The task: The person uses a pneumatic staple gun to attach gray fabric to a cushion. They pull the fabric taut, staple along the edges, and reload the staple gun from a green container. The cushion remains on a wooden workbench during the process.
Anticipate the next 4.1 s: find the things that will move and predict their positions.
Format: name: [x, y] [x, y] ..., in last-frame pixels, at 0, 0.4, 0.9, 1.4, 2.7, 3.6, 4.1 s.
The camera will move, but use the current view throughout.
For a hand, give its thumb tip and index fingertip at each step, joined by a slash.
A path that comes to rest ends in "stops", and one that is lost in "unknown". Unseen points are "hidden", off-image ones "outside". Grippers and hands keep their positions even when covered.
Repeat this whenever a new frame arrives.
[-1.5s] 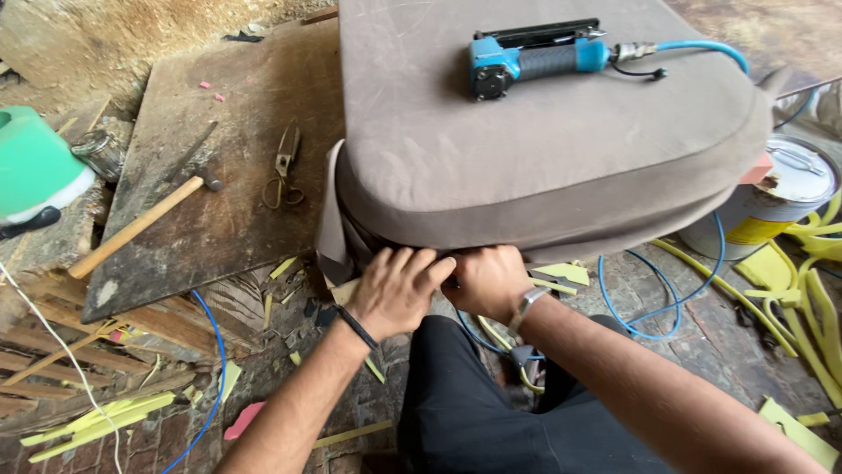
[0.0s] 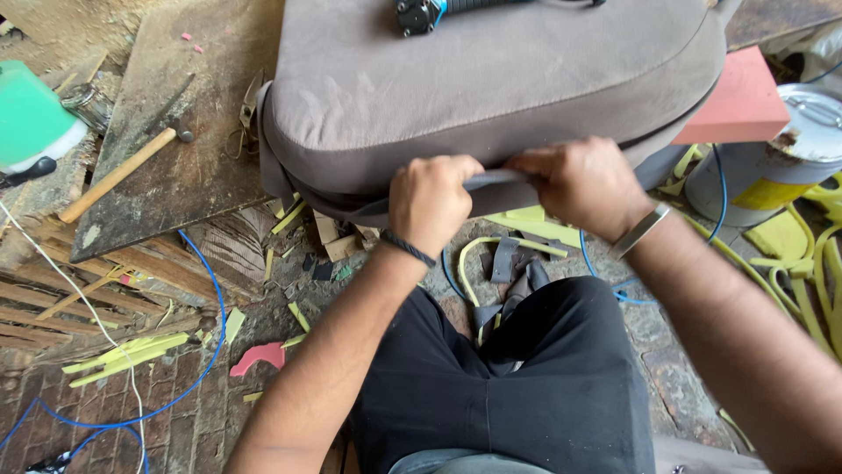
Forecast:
blue pneumatic staple gun: [441, 8] [441, 8] [441, 8] [441, 8] [590, 242] [531, 231] [554, 232]
cushion with gray fabric cover: [487, 86] [489, 92] [484, 82] [478, 62] [486, 56] [492, 66] [495, 63]
left hand: [458, 173]/[479, 174] [480, 198]/[497, 174] [508, 246]/[518, 195] [493, 210]/[505, 190] [486, 218]/[510, 198] [480, 222]/[494, 222] [302, 199]/[305, 208]
right hand: [528, 177]/[512, 168] [532, 176]/[511, 160] [527, 187]/[510, 169] [546, 226]/[510, 198] [564, 279]/[562, 264] [513, 261]/[524, 267] [529, 261]/[538, 266]

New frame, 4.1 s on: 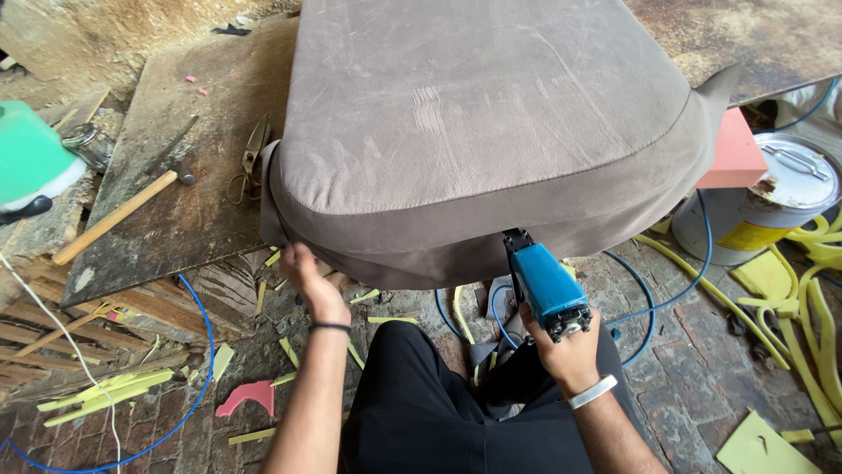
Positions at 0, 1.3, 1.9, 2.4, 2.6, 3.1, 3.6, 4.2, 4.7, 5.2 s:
blue pneumatic staple gun: [546, 284] [624, 98] [624, 98] [624, 98] [624, 98] [624, 98] [624, 98] [487, 88] [553, 299] [555, 291]
cushion with gray fabric cover: [487, 118] [579, 82] [593, 72] [597, 59] [605, 74] [576, 93] [568, 96] [560, 83] [559, 95] [560, 100]
left hand: [301, 246]/[302, 251] [549, 271]/[579, 263] [607, 284]/[597, 273] [589, 278]/[614, 262] [511, 261]/[536, 244] [498, 253]/[495, 251] [500, 269]/[507, 253] [496, 260]/[509, 249] [480, 264]/[502, 253] [479, 267]/[504, 252]
right hand: [522, 310]/[531, 314] [649, 134]/[666, 113] [627, 285]/[632, 271] [588, 278]/[595, 258] [523, 275]/[519, 262] [525, 267]/[519, 240] [539, 286]/[519, 249] [476, 115]/[499, 43] [523, 324]/[536, 306] [527, 314]/[538, 305]

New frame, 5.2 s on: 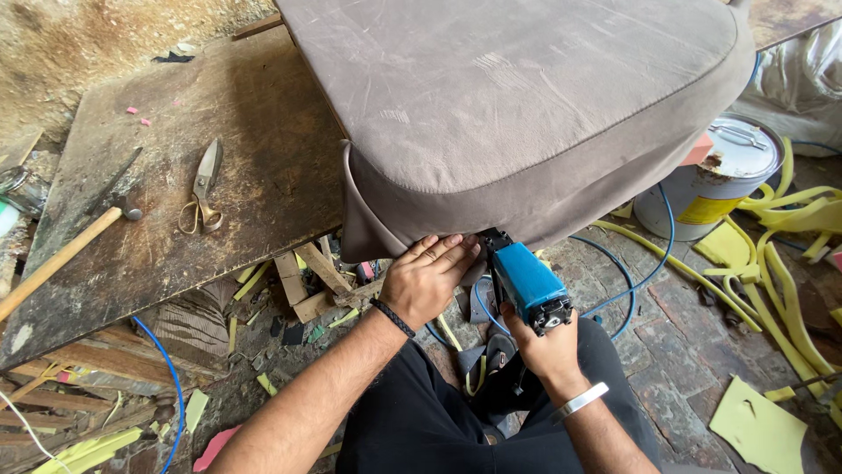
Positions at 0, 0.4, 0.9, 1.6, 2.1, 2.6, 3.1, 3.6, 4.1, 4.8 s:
blue pneumatic staple gun: [528, 282] [531, 281] [557, 275] [624, 254] [586, 258] [563, 270] [569, 212] [456, 106] [666, 86] [666, 86]
cushion with gray fabric cover: [507, 92] [507, 91] [510, 95] [514, 98] [517, 98] [514, 99] [513, 74] [488, 56] [499, 42] [524, 73]
left hand: [450, 269]/[473, 250] [450, 267]/[474, 248] [447, 267]/[470, 250] [524, 275]/[543, 229] [522, 288]/[533, 244] [499, 311]/[503, 278] [462, 277]/[468, 251] [408, 238]/[400, 218] [354, 128]/[365, 133] [562, 182]/[521, 163]
right hand: [504, 310]/[513, 299] [506, 309]/[513, 294] [528, 303]/[530, 282] [596, 279]/[594, 253] [569, 289]/[569, 274] [548, 303]/[547, 285] [577, 247]/[589, 176] [433, 156]/[428, 95] [450, 198]/[446, 169] [772, 136]/[730, 116]

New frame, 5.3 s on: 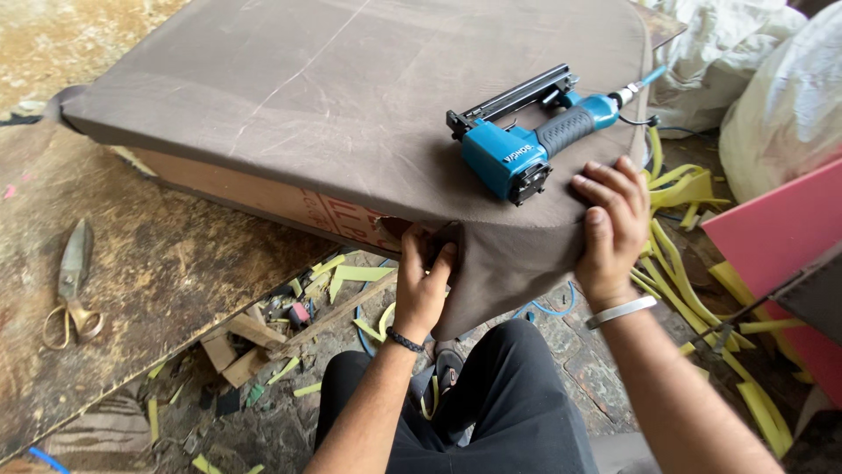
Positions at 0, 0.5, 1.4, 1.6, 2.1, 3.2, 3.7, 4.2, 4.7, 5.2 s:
blue pneumatic staple gun: [533, 138] [533, 138] [533, 138] [533, 138] [533, 138] [533, 138] [540, 226] [516, 325] [503, 327] [494, 326]
cushion with gray fabric cover: [382, 132] [366, 112] [394, 134] [388, 128] [403, 125] [389, 122] [397, 123] stops
left hand: [451, 248]/[435, 220] [455, 279]/[448, 280] [500, 381]/[520, 340] [489, 315]/[518, 285] [492, 299]/[500, 288] [496, 297]/[493, 282] [491, 299]/[492, 281] [478, 279]/[482, 277] [469, 279]/[471, 282] [461, 275]/[462, 283]
right hand: [593, 208]/[579, 182] [501, 263]/[514, 221] [480, 294]/[491, 290] [494, 294]/[496, 293] [545, 299]/[540, 278] [586, 188]/[593, 151] [542, 280]/[561, 205] [521, 366]/[532, 315] [508, 367]/[519, 317] [500, 362]/[510, 311]

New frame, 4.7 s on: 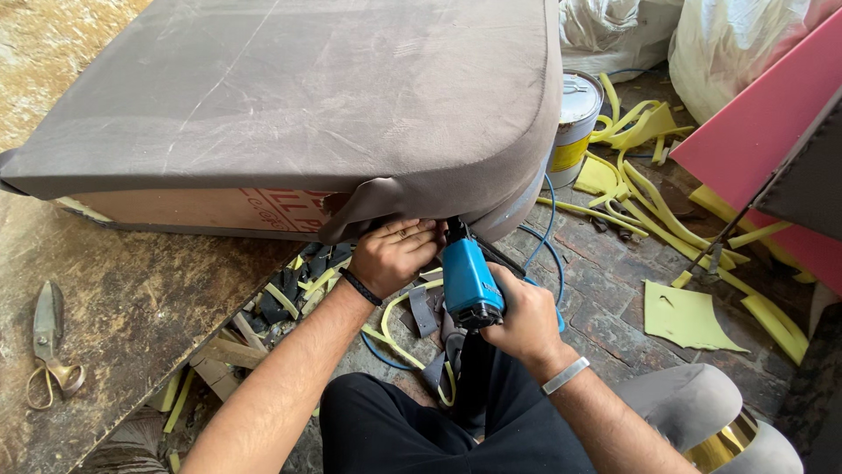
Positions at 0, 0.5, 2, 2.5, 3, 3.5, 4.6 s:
blue pneumatic staple gun: [470, 276] [460, 277] [504, 283] [470, 325] [492, 274] [481, 267] [415, 307]
cushion with gray fabric cover: [316, 105] [316, 106] [330, 108] [317, 133] [317, 146] [306, 140] [306, 143]
left hand: [429, 240]/[432, 243] [421, 239]/[425, 247] [414, 265]/[420, 265] [414, 278]/[400, 255] [430, 269]/[429, 274] [414, 279]/[433, 266] [410, 310]/[401, 319]
right hand: [485, 315]/[483, 263] [477, 312]/[474, 260] [532, 312]/[510, 260] [486, 349]/[465, 304] [491, 321]/[494, 308] [481, 310]/[476, 291] [428, 333]/[423, 290]

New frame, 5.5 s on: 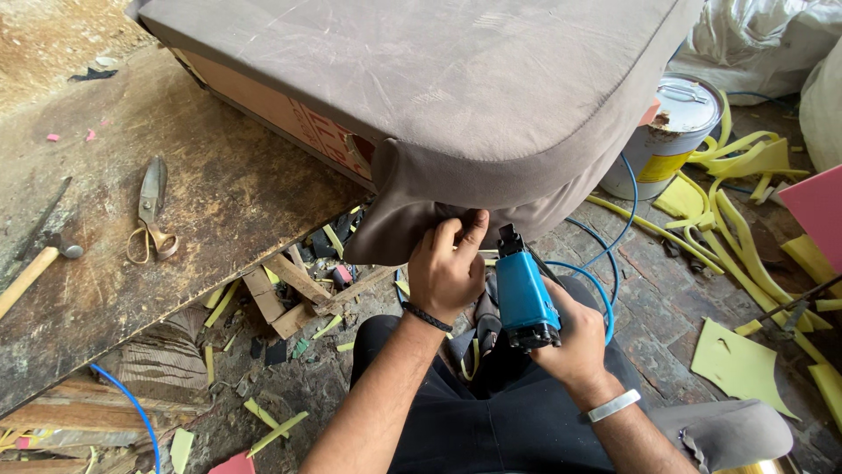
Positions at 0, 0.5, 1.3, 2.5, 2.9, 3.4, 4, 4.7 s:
blue pneumatic staple gun: [524, 291] [533, 282] [495, 274] [560, 304] [577, 295] [589, 239] [595, 232] [554, 158]
cushion with gray fabric cover: [428, 86] [430, 82] [427, 86] [454, 90] [456, 78] [470, 75] [470, 73] [445, 37]
left hand: [470, 250]/[486, 210] [489, 242]/[503, 202] [487, 275]/[473, 258] [482, 228]/[481, 234] [508, 243]/[527, 192] [516, 253]/[527, 190] [512, 261]/[526, 205] [402, 182]/[348, 154]
right hand: [524, 324]/[535, 271] [534, 313]/[542, 268] [510, 317]/[512, 256] [555, 332]/[567, 284] [570, 324]/[579, 287] [581, 287]/[580, 263] [588, 282]/[578, 248] [572, 194]/[561, 113]

